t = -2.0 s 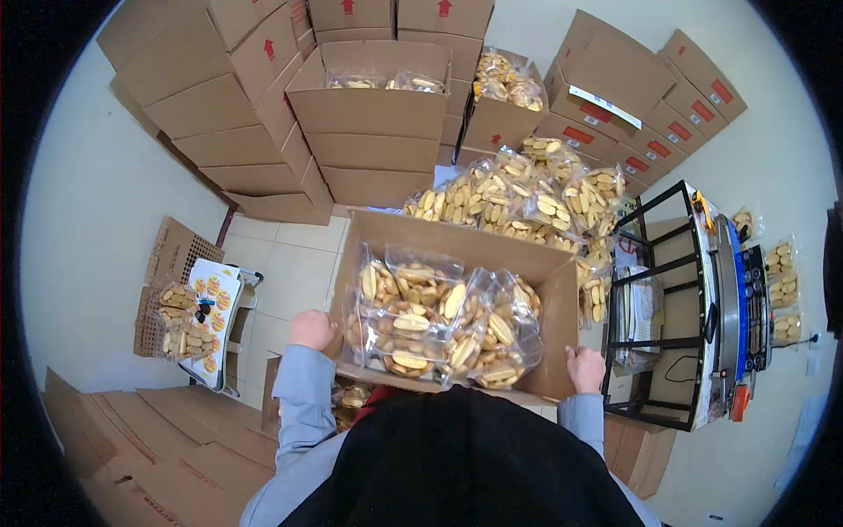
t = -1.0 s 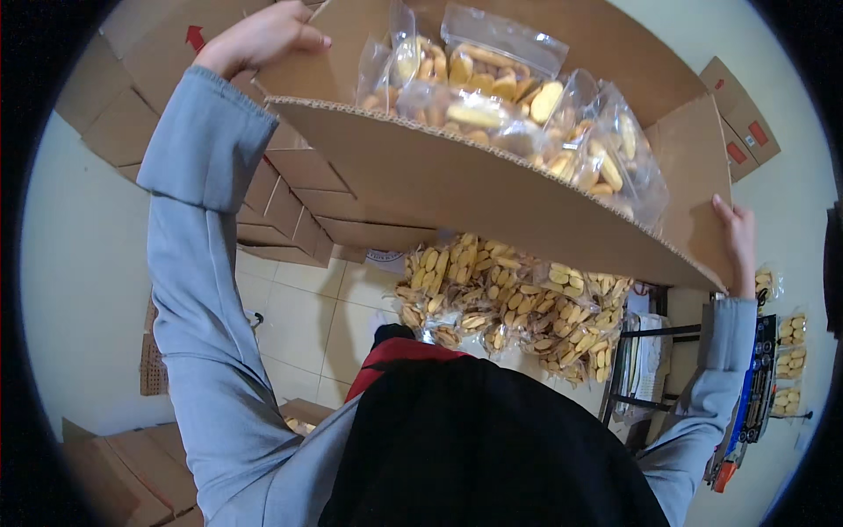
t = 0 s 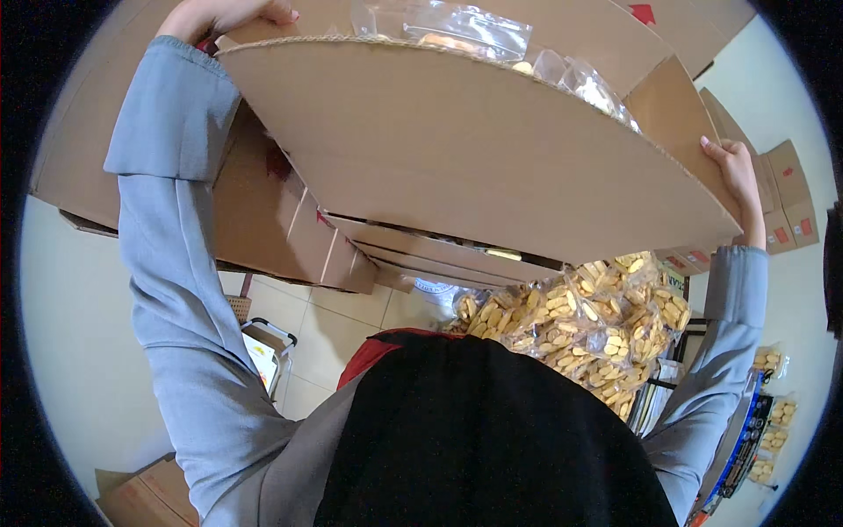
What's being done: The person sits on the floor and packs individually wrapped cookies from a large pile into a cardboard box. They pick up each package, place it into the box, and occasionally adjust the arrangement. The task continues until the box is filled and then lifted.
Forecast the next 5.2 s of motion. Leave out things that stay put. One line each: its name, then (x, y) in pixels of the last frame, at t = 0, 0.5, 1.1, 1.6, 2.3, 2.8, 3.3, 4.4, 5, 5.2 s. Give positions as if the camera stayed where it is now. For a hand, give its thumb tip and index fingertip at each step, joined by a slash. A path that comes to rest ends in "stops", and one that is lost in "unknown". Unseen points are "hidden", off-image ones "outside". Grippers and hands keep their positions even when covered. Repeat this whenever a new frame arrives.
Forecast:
open cardboard box of bagged cookies: (481, 132) (448, 142) (464, 127) (486, 129) (485, 139) (476, 149) (475, 129) (439, 112) (479, 144) (478, 160)
left hand: (289, 21)/(269, 23) (268, 50)/(252, 43) (142, 142)/(150, 117) (314, 211)/(305, 209) (313, 193)/(315, 193) (322, 180)/(327, 187) (341, 174)/(341, 189) (360, 191)/(358, 202) (331, 174)/(339, 180) (278, 186)/(294, 179)
right hand: (704, 140)/(707, 160) (679, 178)/(682, 201) (616, 232)/(601, 224) (596, 235)/(583, 228) (591, 241)/(579, 236) (591, 222)/(604, 192) (447, 192)/(470, 193) (435, 206)/(447, 210) (421, 230)/(412, 223) (532, 268)/(548, 246)

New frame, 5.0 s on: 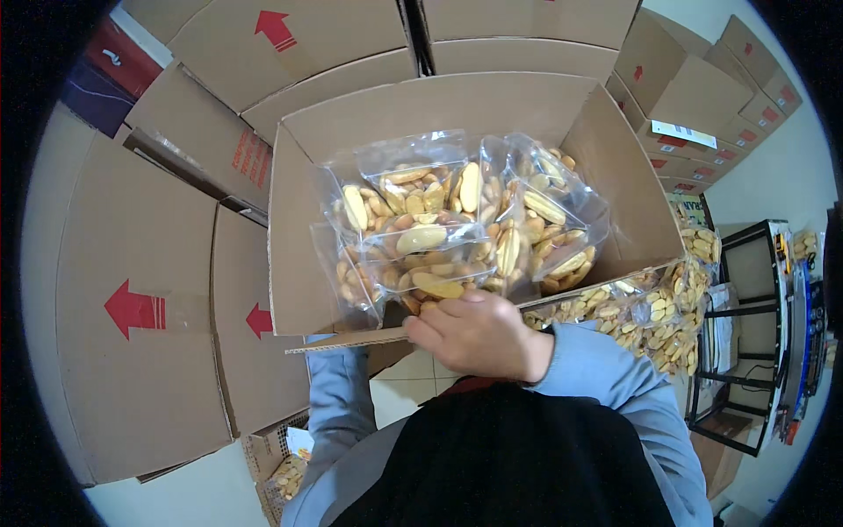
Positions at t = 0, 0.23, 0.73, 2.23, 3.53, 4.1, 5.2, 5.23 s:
open cardboard box of bagged cookies: (461, 211) (467, 211) (477, 222) hidden hidden hidden hidden hidden
left hand: (337, 275)/(347, 275) (294, 311)/(306, 296) (319, 332)/(320, 345) (696, 457)/(707, 451) outside outside unknown
right hand: (439, 332)/(429, 330) (552, 341)/(560, 324) (607, 281)/(596, 272) (466, 500)/(466, 502) outside outside unknown

